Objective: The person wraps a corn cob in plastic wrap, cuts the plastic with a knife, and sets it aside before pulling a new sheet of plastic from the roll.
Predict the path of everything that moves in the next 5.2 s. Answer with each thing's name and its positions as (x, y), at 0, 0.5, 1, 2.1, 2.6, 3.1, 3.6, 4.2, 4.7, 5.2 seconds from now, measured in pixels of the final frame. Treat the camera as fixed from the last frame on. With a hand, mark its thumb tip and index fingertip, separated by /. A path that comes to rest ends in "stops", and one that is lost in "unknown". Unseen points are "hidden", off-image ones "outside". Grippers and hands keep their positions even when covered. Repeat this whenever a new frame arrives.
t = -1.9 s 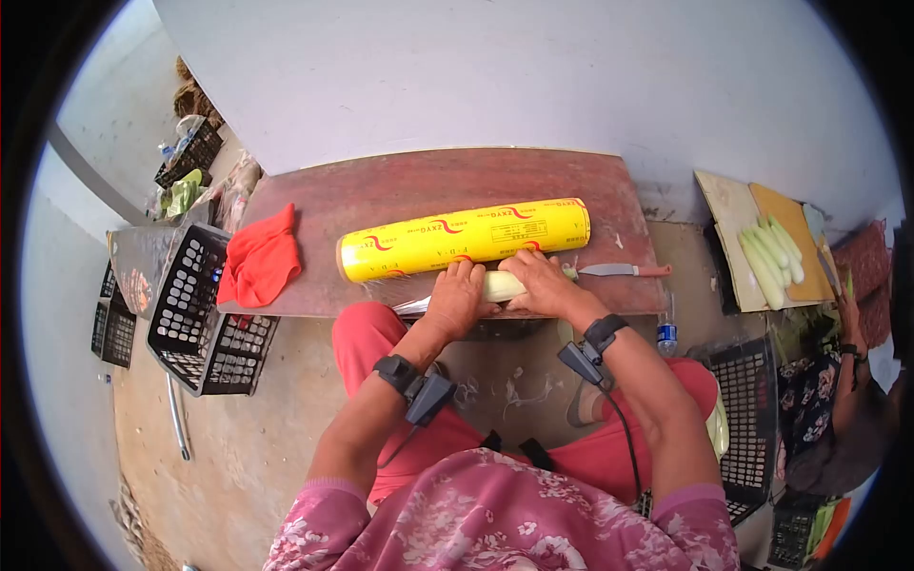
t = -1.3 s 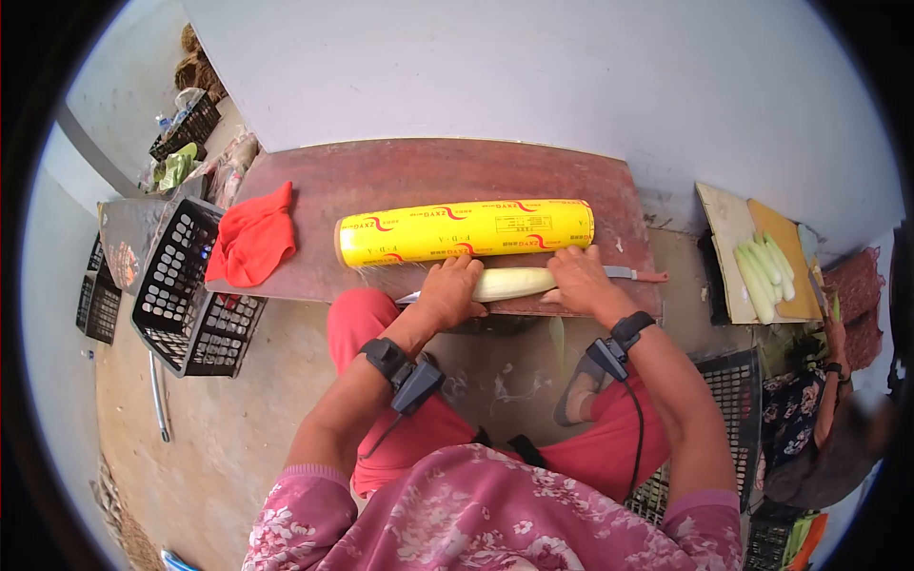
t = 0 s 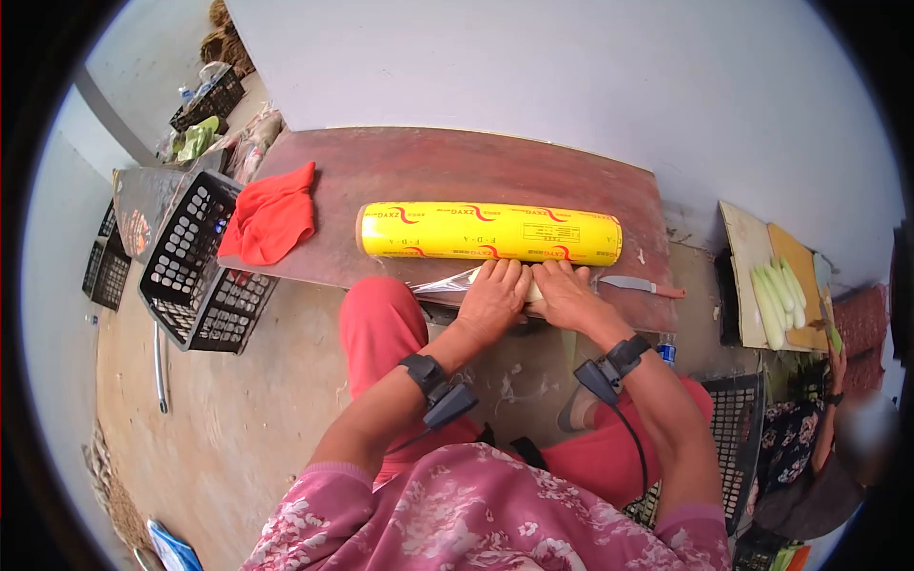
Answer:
pale corn cob: (523, 287) (522, 282) (524, 292) (528, 310) (536, 307) (528, 303) (527, 298) (519, 291) (518, 284) (520, 280)
yellow roll of plastic wrap: (490, 233) (486, 224) (490, 219) (506, 205) (511, 225) stops
left hand: (520, 318)/(526, 272) (530, 301)/(527, 257) (524, 311)/(516, 282) (523, 331)/(516, 296) (525, 328)/(514, 290) (525, 329)/(515, 288) (515, 322)/(507, 283) (430, 280)/(427, 265) (404, 271)/(397, 273) (373, 273)/(371, 281)
right hand: (531, 306)/(537, 277) (480, 246)/(481, 192) (486, 238)/(488, 184) (518, 216)/(519, 178) (534, 280)/(533, 246) (529, 333)/(523, 271) (542, 316)/(535, 288) (540, 301)/(530, 282) (536, 296)/(525, 272) (540, 301)/(526, 264)

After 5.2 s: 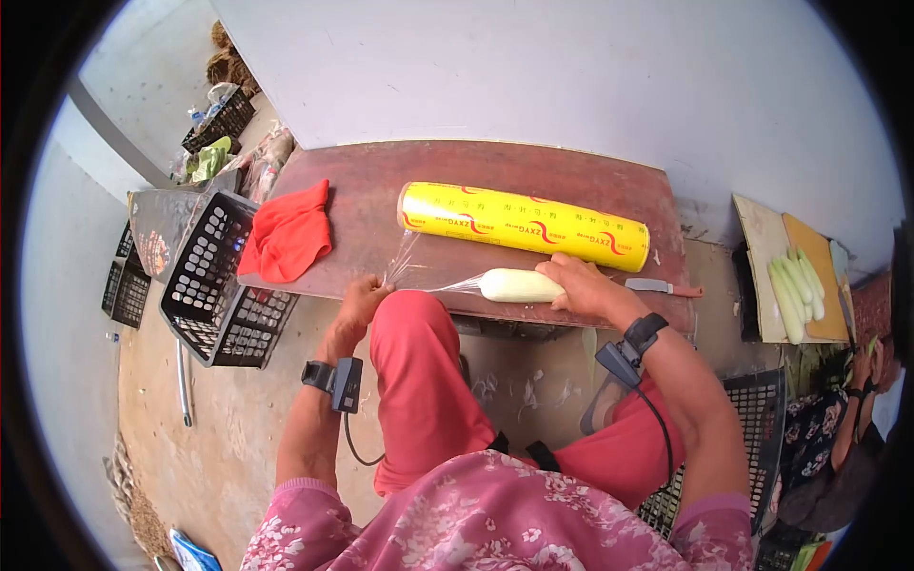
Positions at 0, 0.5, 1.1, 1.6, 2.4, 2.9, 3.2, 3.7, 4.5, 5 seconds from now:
pale corn cob: (536, 287) (537, 294) (539, 292) (542, 291) (544, 300) (544, 298) (542, 297) (543, 294) (553, 295) (556, 293)
left hand: (391, 285)/(389, 294) (391, 304)/(398, 304) (451, 297)/(447, 280) (427, 296)/(426, 285) (410, 288)/(410, 289) (404, 316)/(411, 305) (395, 324)/(403, 315) (445, 286)/(446, 264) (541, 317)/(543, 280) (540, 314)/(539, 282)
right hand: (556, 307)/(541, 271) (561, 309)/(544, 279) (560, 308)/(543, 273) (562, 310)/(555, 280) (559, 305)/(545, 280) (568, 299)/(546, 282) (567, 300)/(548, 283) (559, 299)/(549, 283) (574, 309)/(571, 286) (626, 289)/(625, 270)

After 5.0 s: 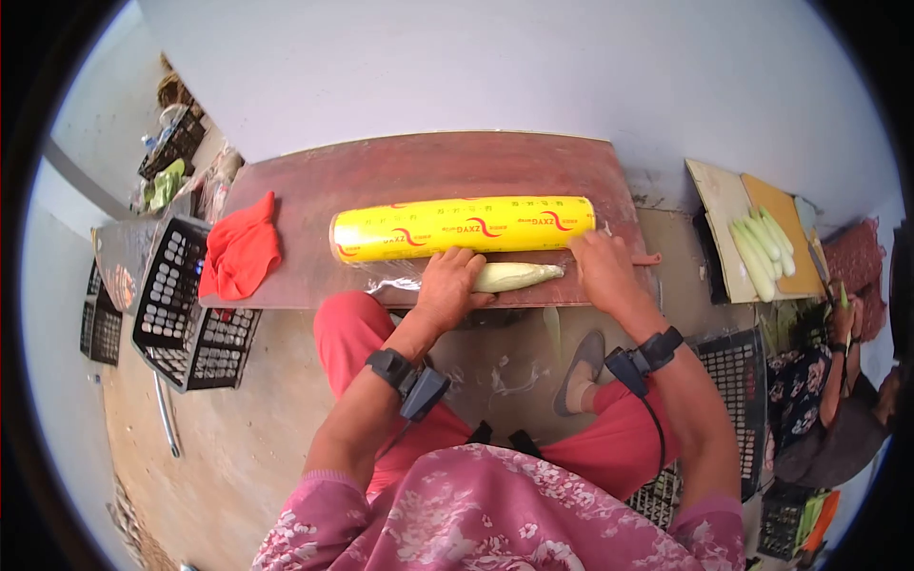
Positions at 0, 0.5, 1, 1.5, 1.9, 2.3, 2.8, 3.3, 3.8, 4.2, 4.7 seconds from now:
yellow roll of plastic wrap: (463, 227) (457, 217) (459, 204) (483, 196) (496, 174) (498, 172) (498, 183) (492, 205) stops
left hand: (487, 300)/(481, 267) (485, 303)/(481, 265) (483, 307)/(476, 276) (485, 307)/(481, 277) (490, 304)/(488, 275) (491, 310)/(491, 280) (493, 303)/(492, 279) (490, 289)/(492, 258) (400, 271)/(396, 267) (374, 285)/(364, 281) (516, 299)/(513, 248)
right hand: (573, 264)/(570, 245) (475, 244)/(477, 188) (476, 227)/(473, 173) (505, 228)/(497, 171) (536, 198)/(535, 156) (548, 194)/(536, 154) (568, 209)/(564, 174) (511, 299)/(496, 265) (511, 295)/(495, 259) (515, 297)/(501, 264) (519, 285)/(513, 263)

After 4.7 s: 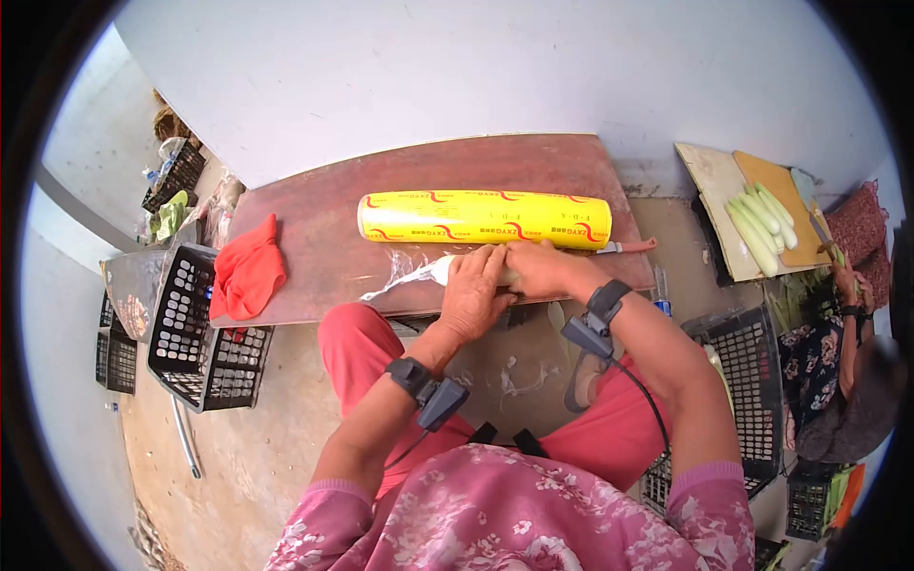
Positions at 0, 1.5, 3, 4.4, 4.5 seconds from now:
pale corn cob: (493, 271) (491, 280) (495, 281) (480, 307) (479, 305)
knife with pink handle: (617, 247) (634, 256) (611, 270) (427, 263) (430, 264)
left hand: (509, 297)/(501, 247) (501, 299)/(496, 271) (505, 305)/(498, 267) (485, 320)/(492, 294) (485, 320)/(492, 294)
right hand: (513, 283)/(505, 262) (638, 257)/(639, 255) (631, 277)/(624, 272) (453, 266)/(450, 263) (457, 268)/(456, 265)

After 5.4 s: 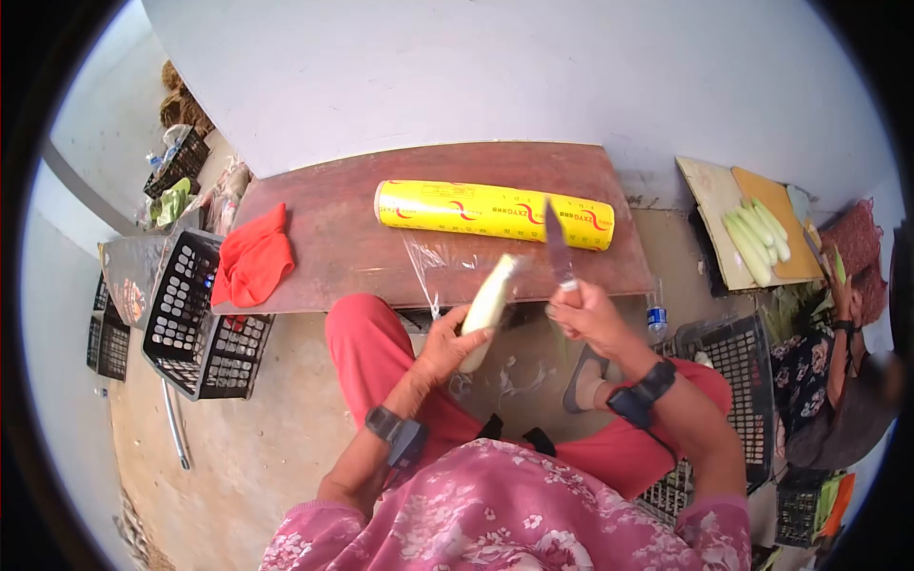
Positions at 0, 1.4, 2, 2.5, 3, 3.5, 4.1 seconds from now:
pale corn cob: (486, 313) (319, 280) (311, 287) (302, 273) (317, 292) (322, 315) (319, 321)
knife with pink handle: (563, 264) (521, 261) (521, 261) (521, 261) (521, 261) (530, 262) (387, 301)
left hand: (491, 333)/(487, 313) (324, 271)/(328, 266) (277, 269)/(309, 266) (277, 270)/(305, 251) (321, 278)/(323, 273) (315, 303)/(321, 299) (320, 307)/(318, 302)
right hand: (550, 310)/(561, 308) (384, 328)/(396, 312) (399, 311)/(390, 283) (358, 318)/(362, 267) (432, 292)/(419, 267) (551, 274)/(558, 267) (416, 323)/(408, 299)

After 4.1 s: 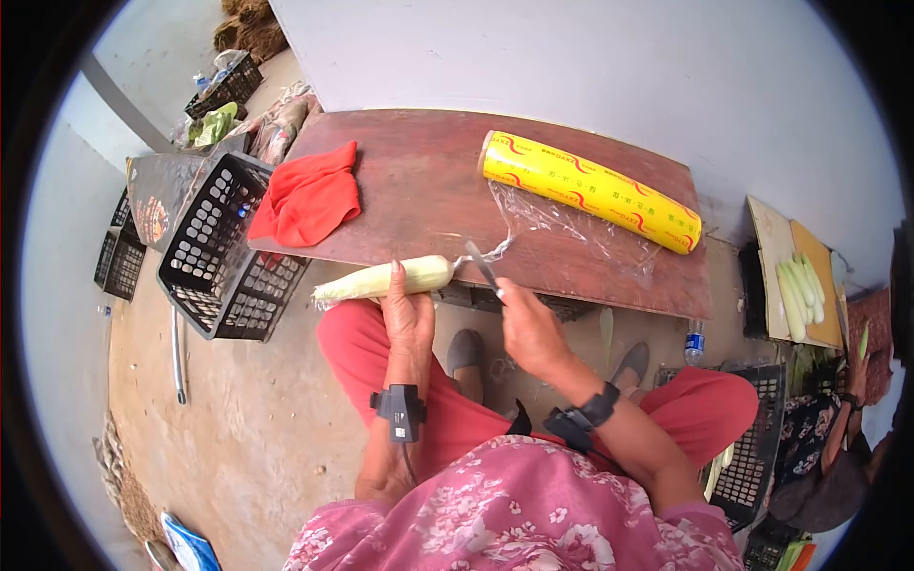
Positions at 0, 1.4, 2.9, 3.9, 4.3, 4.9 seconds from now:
pale corn cob: (387, 280) (386, 265) (353, 271) (458, 306) (549, 340) (554, 325)
knife with pink handle: (491, 278) (488, 260) (515, 271) (585, 281) (661, 267) (645, 312)
left hand: (394, 265)/(388, 259) (388, 247)/(384, 245) (356, 257)/(351, 251) (473, 330)/(464, 308) (550, 376)/(565, 331) (564, 328)/(568, 307)
right hand: (508, 306)/(506, 278) (502, 292)/(500, 255) (529, 297)/(525, 267) (610, 300)/(595, 282) (655, 301)/(646, 295) (622, 328)/(608, 347)

